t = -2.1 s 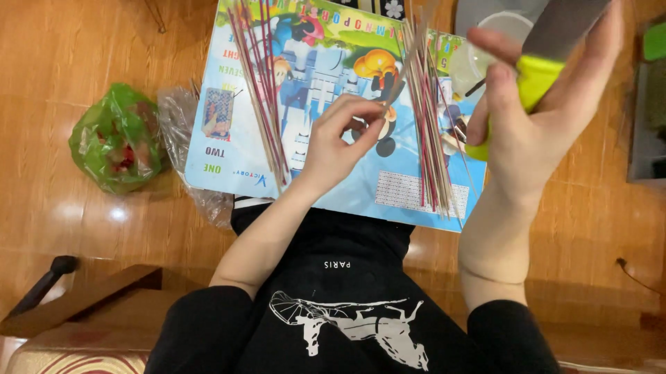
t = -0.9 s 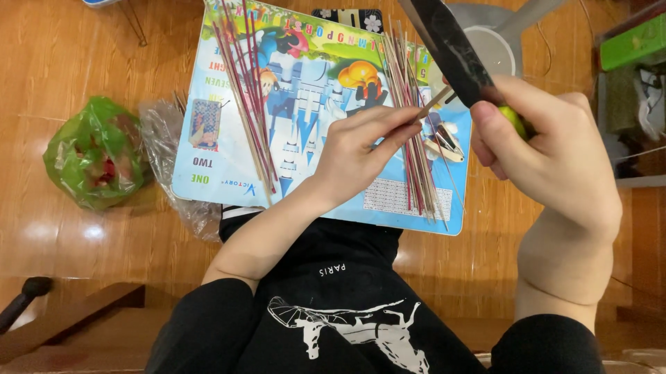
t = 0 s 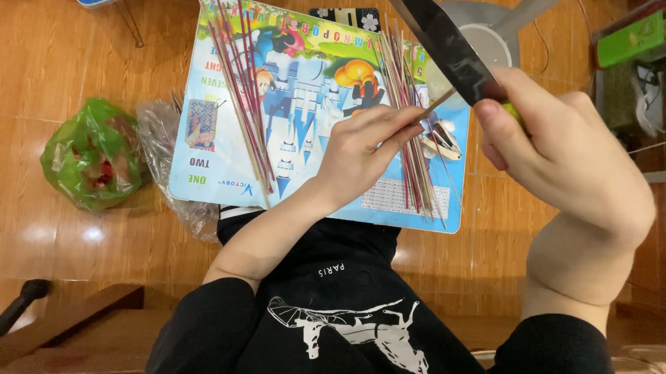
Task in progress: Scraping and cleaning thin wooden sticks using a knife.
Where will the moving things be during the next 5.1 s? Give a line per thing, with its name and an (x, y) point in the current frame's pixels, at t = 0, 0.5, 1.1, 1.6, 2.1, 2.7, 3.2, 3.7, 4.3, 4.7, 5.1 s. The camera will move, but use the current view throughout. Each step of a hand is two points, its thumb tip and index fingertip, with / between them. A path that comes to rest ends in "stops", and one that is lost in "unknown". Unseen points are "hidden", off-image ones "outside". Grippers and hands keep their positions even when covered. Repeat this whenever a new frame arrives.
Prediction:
knife with lime-green handle: (484, 89) (476, 85) (481, 79) (470, 80) (467, 40) (472, 31) (479, 31) (457, 18) outside (477, 2) (486, 10)
thin tan wooden stick: (427, 110) (429, 108) (428, 108) (425, 107) (422, 76) (406, 70) (410, 80) (399, 73) (390, 70) (400, 72) (399, 76)
left hand: (416, 132)/(420, 108) (417, 129)/(422, 106) (400, 143)/(409, 113) (393, 141)/(409, 114) (391, 120)/(407, 94) (368, 117)/(379, 93) (367, 124)/(373, 111) (368, 123)/(376, 103) (351, 124)/(361, 109) stops
right hand: (483, 107)/(475, 82) (485, 116)/(482, 32) (494, 110)/(479, 29) (492, 109)/(470, 37) (489, 73)/outside (486, 66)/outside (501, 54)/outside (479, 49)/outside (482, 20)/outside (489, 21)/outside (491, 28)/outside

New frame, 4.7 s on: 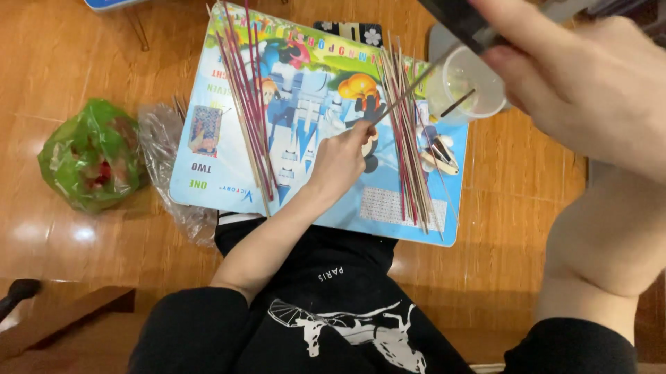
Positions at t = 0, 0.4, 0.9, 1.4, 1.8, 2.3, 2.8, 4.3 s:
knife with lime-green handle: (481, 37) (488, 45) (435, 33) (410, 88) (385, 96) (392, 169) (419, 193) (398, 163)
thin tan wooden stick: (404, 96) (403, 99) (397, 82) (402, 82) (400, 68) (336, 56) hidden (326, 132)
left hand: (357, 144)/(368, 131) (357, 143)/(368, 129) (363, 140)/(368, 127) (360, 138)/(363, 115) (398, 81)/(397, 62) outside/(168, 4) (341, 100)/(332, 87) (348, 155)/(347, 148)
right hand: (491, 55)/outside (492, 61)/outside (465, 68)/outside (411, 101)/(437, 18) (382, 125)/(416, 60) (390, 179)/(419, 138) (411, 198)/(444, 168) (370, 180)/(396, 144)

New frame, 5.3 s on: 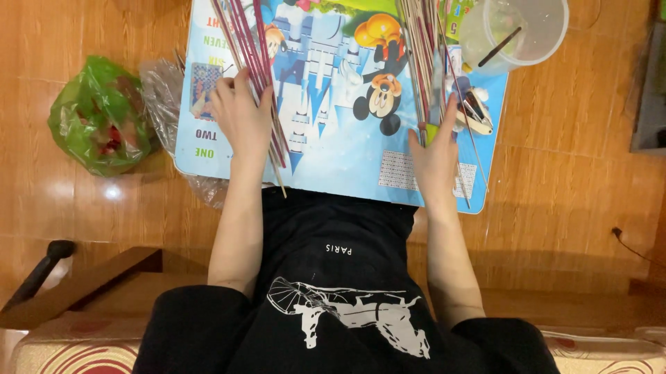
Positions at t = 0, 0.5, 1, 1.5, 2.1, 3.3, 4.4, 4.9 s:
knife with lime-green handle: (433, 123) (425, 127) (465, 67) (587, 32) (569, 28) (554, 83) (569, 83) (563, 77)
thin tan wooden stick: hidden (236, 85) (362, 109) (435, 83) (445, 68) (480, 89) stops
left hand: (266, 86)/(245, 67) (232, 90)/(217, 67) (358, 117)/(363, 101) (397, 120)/(401, 98) (418, 95)/(423, 58) (466, 110)/(473, 84) stops
right hand: (414, 130)/(461, 90) (406, 137)/(447, 96) (428, 78)/(474, 33) (494, 45)/outside (471, 47)/outside (562, 112)/outside (571, 106)/outside (572, 106)/(577, 5)

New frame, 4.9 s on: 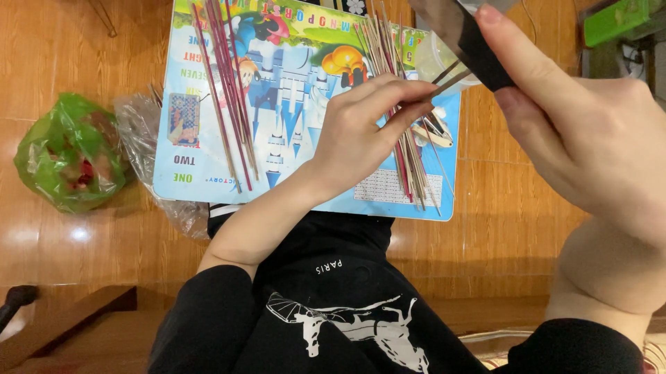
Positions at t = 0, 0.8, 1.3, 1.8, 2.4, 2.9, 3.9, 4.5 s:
knife with lime-green handle: (493, 71) (480, 35) (477, 13) outside outside outside outside (480, 5)
thin tan wooden stick: (437, 91) (404, 87) (402, 74) (409, 53) (397, 58) (408, 64) (410, 62) (402, 62)
left hand: (427, 108)/(431, 87) (361, 125)/(370, 118) (358, 119)/(366, 113) (352, 104)/(358, 95) (352, 108)/(359, 99) (353, 114)/(361, 105) (358, 117)/(365, 109) (355, 107)/(362, 98)
right hand: (504, 94)/(494, 15) (505, 71)/outside (505, 36)/outside (505, 16)/outside (496, 29)/outside (512, 32)/outside (517, 15)/outside (499, 41)/outside

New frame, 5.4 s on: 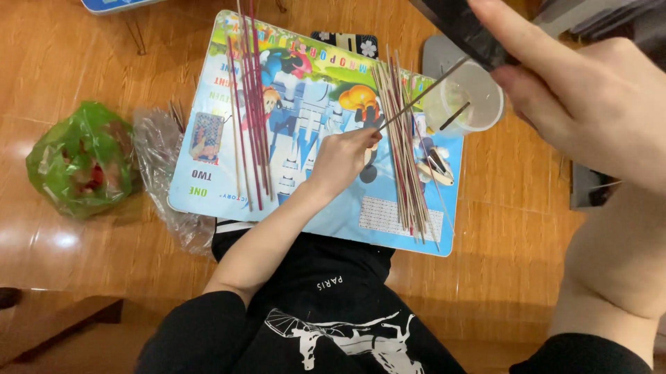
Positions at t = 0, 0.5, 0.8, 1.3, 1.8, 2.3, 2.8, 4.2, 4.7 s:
knife with lime-green handle: (493, 52) (474, 61) (513, 42) (463, 70) (410, 100) (420, 158) (426, 190) (390, 169) (460, 91)
thin tan wooden stick: (412, 102) (406, 102) (420, 93) (404, 97) (407, 64) hidden hidden (361, 109) (361, 109)
thin red wooden stick: hidden hidden hidden hidden hidden hidden hidden (240, 102) (398, 117)
left hand: (369, 142)/(377, 131) (372, 143)/(377, 128) (367, 140)/(373, 129) (361, 143)/(369, 128) (418, 75)/(407, 44) (426, 45)/(414, 35) unknown
right hand: (511, 68)/outside (489, 84)/(465, 6) (524, 68)/(496, 8) (465, 95)/(485, 15) (404, 114)/(440, 40) (374, 134)/(379, 109) (413, 196)/(438, 157) (376, 179)/(404, 144) (425, 99)/(488, 56)

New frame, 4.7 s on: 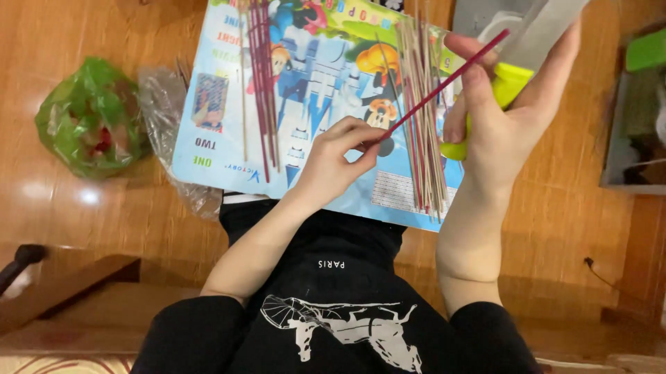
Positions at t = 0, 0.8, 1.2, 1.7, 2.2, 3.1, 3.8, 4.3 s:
knife with lime-green handle: (516, 64) (540, 99) (529, 109) (523, 110) (513, 114) (516, 113) (516, 112) (519, 85)
thin red wooden stick: (435, 91) (439, 109) (444, 118) (443, 120) (442, 122) (444, 125) (445, 124) (440, 107)
left hand: (374, 149)/(382, 130) (426, 128)/(437, 103) (433, 129)/(438, 112) (437, 128)/(436, 116) (435, 131)/(433, 119) (437, 132)/(436, 119) (442, 132)/(440, 118) (391, 141)/(406, 115)
right hand: (472, 71)/(560, 20) (486, 94)/(583, 38) (528, 112)/(514, 93) (528, 117)/(550, 27) (523, 122)/(536, 33) (524, 118)/(537, 29) (523, 119)/(531, 32) (532, 102)/(532, 11)

